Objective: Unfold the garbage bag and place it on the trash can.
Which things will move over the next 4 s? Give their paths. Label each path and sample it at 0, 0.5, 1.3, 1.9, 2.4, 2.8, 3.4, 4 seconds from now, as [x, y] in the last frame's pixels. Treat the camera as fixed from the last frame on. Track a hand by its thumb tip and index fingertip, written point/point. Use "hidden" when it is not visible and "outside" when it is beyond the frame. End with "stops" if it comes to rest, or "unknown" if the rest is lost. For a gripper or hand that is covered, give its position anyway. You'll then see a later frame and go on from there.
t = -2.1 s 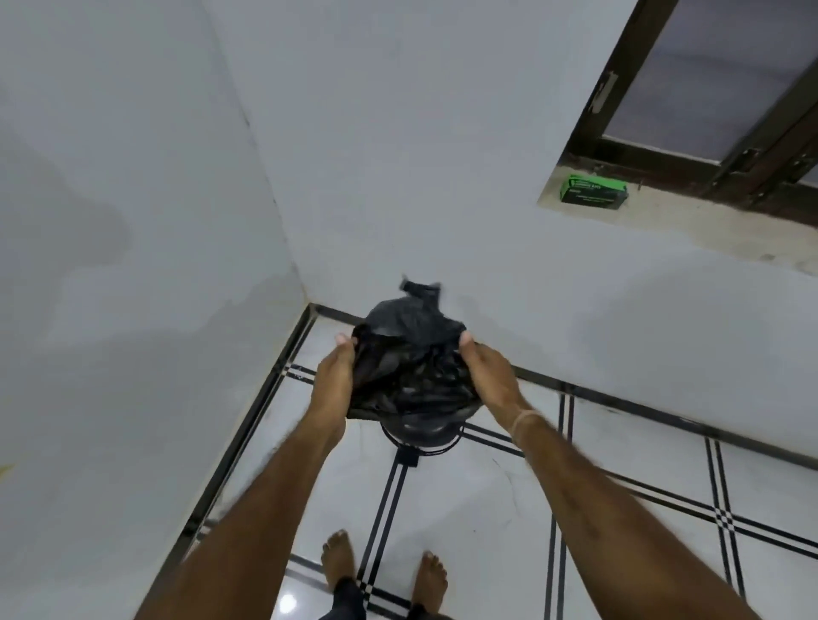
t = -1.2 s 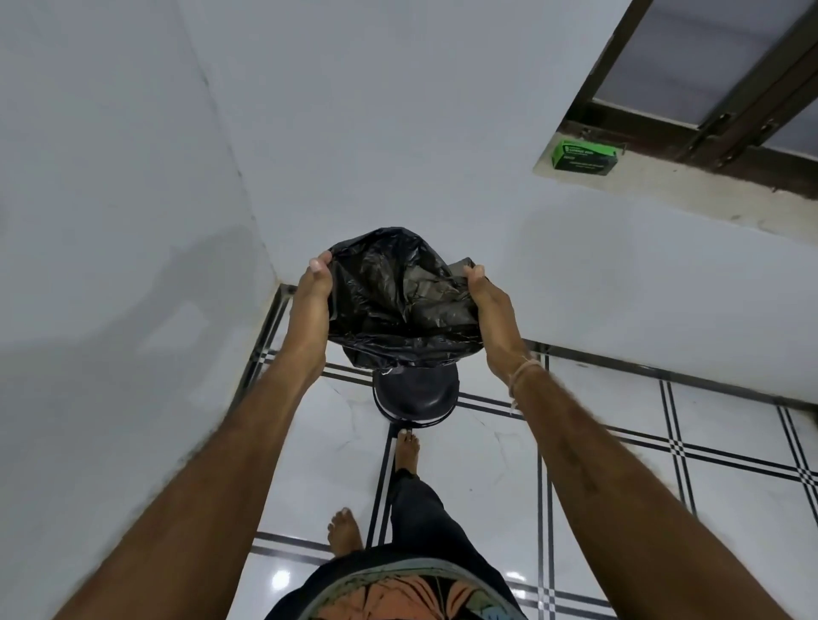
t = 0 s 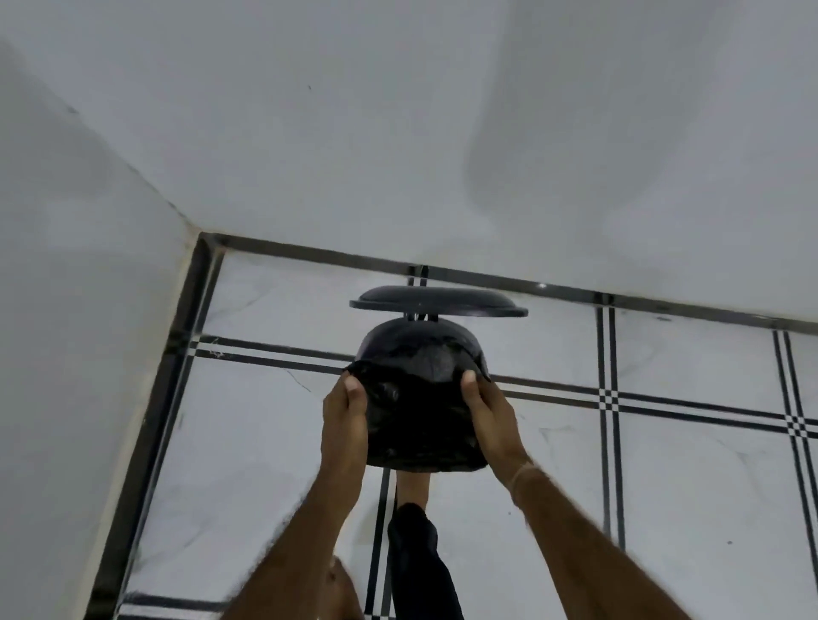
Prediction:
black garbage bag: [419, 404] [418, 380] [417, 378] [418, 358] [420, 372] [421, 374] [419, 384] [421, 384]
left hand: [355, 371]/[380, 372] [344, 371]/[350, 362] [350, 337]/[352, 358] [358, 338]/[353, 358] [346, 383]/[356, 386] [344, 399]/[353, 406] [355, 420]/[362, 423] [361, 423]/[363, 428]
right hand: [467, 367]/[449, 373] [489, 361]/[476, 360] [475, 350]/[478, 336] [480, 333]/[478, 369] [487, 403]/[485, 408] [496, 423]/[488, 427] [468, 442]/[454, 437] [459, 455]/[451, 451]

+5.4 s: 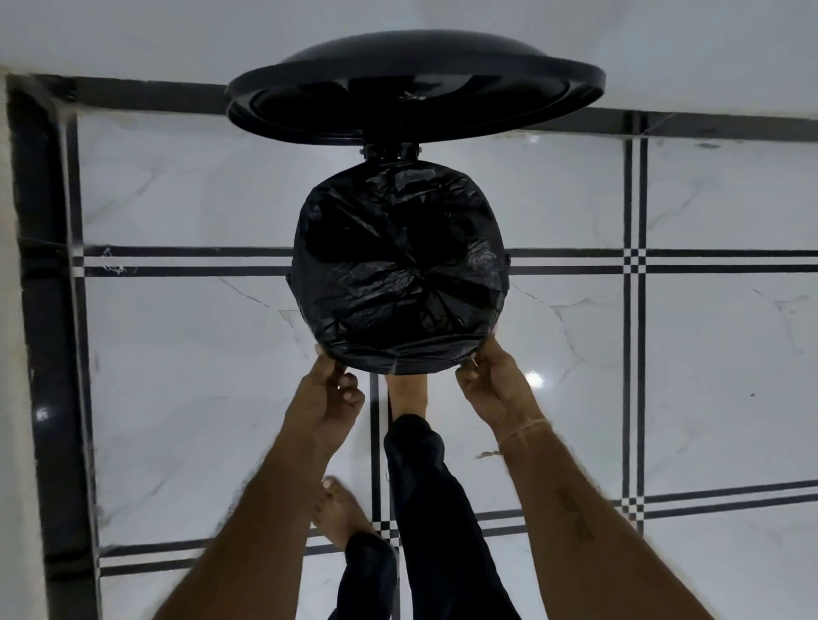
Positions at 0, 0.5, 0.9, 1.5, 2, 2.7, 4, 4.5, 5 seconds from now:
left hand: [329, 344]/[339, 351] [302, 317]/[333, 322] [294, 283]/[310, 294] [308, 208]/[316, 222] [343, 176]/[339, 196] [300, 227]/[314, 241] [306, 310]/[330, 308] [311, 320]/[334, 311] [311, 318]/[336, 305]
right hand: [481, 328]/[471, 330] [506, 309]/[472, 311] [506, 278]/[494, 289] [485, 192]/[480, 211] [455, 163]/[454, 180] [487, 198]/[480, 222] [497, 322]/[486, 322] [366, 264]/[390, 264] [367, 249]/[370, 242]

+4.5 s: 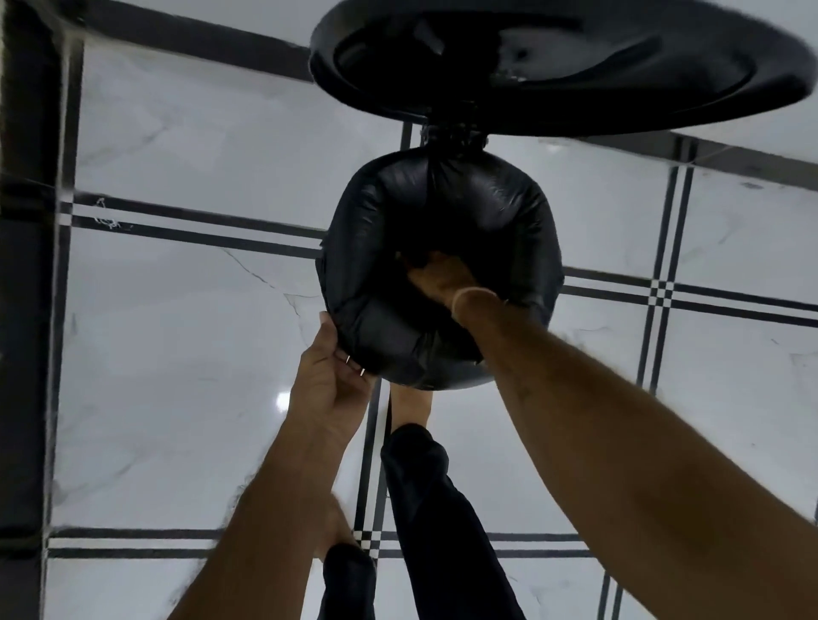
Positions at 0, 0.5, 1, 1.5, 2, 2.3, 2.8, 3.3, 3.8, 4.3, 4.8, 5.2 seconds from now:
left hand: [332, 316]/[359, 308] [333, 313]/[363, 303] [333, 315]/[364, 305] [332, 316]/[363, 302] [331, 314]/[363, 305] [333, 313]/[363, 302] [332, 315]/[360, 303] [326, 314]/[362, 305] [348, 340]/[371, 334] [380, 360]/[406, 358] [346, 338]/[381, 337] [356, 332]/[363, 313]
right hand: [397, 259]/[419, 262] [410, 245]/[409, 236] [388, 300]/[398, 293] [394, 211]/[411, 211] [379, 288]/[399, 284] [411, 335]/[438, 318] [393, 226]/[416, 221] [444, 300]/[452, 283] [527, 351]/[501, 349] [508, 362]/[480, 361] [539, 343]/[511, 334] [539, 311]/[515, 305]

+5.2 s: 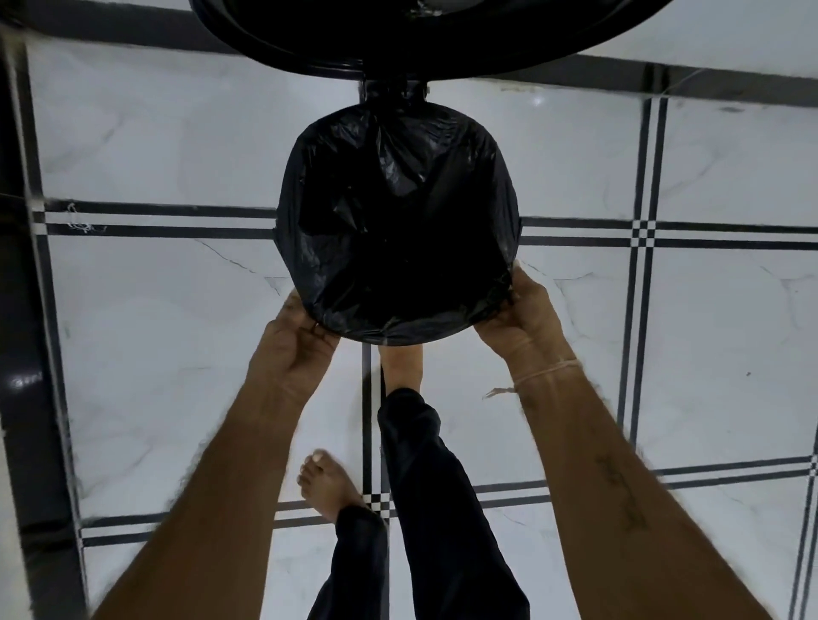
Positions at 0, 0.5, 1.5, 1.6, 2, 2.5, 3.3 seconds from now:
black garbage bag: [397, 224] [395, 224] [393, 227] [393, 227] [393, 230] [397, 226] [393, 320]
black pedal trash can lid: [428, 29] [428, 29] [428, 29] [428, 29] [428, 29] [428, 29] [412, 181]
left hand: [323, 300]/[328, 282] [279, 254]/[283, 251] [321, 130]/[323, 149] [327, 109]/[324, 139] [335, 124]/[333, 148] [283, 111]/[313, 152] [311, 146]/[301, 145]
right hand: [501, 259]/[480, 258] [518, 219]/[505, 232] [446, 113]/[443, 141] [441, 104]/[441, 119] [431, 107]/[428, 117] [471, 91]/[454, 126] [511, 139]/[509, 164]

